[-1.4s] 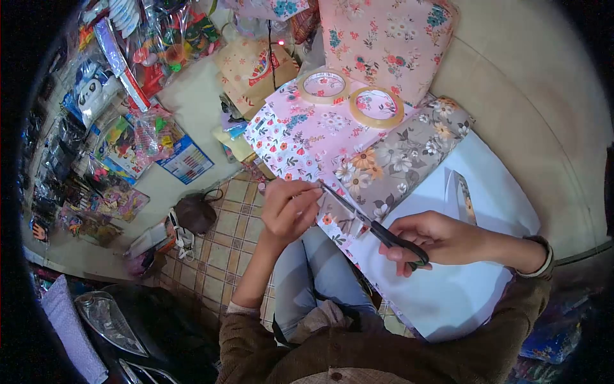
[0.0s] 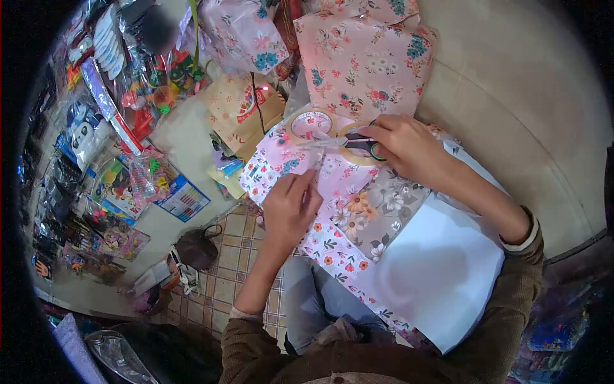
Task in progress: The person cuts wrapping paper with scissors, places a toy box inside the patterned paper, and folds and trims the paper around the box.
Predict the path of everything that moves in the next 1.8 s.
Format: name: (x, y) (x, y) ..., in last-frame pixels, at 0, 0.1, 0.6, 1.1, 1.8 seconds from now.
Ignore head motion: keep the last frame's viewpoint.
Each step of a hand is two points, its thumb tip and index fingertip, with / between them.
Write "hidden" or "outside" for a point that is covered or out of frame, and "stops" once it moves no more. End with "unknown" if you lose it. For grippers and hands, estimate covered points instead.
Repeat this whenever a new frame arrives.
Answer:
black and green scissors: (345, 142) (349, 128) (346, 116) (334, 148) (334, 148)
strip of clear tape: (317, 158) (313, 155) (306, 122) (316, 127) (316, 137)
left hand: (311, 192)/(313, 173) (305, 191)/(304, 174) (314, 159)/(312, 148) (312, 158)/(311, 142) (337, 235)/(352, 221)
right hand: (383, 150)/(364, 131) (384, 145)/(370, 123) (365, 146)/(363, 117) (353, 148)/(353, 143) (387, 287)/(390, 242)

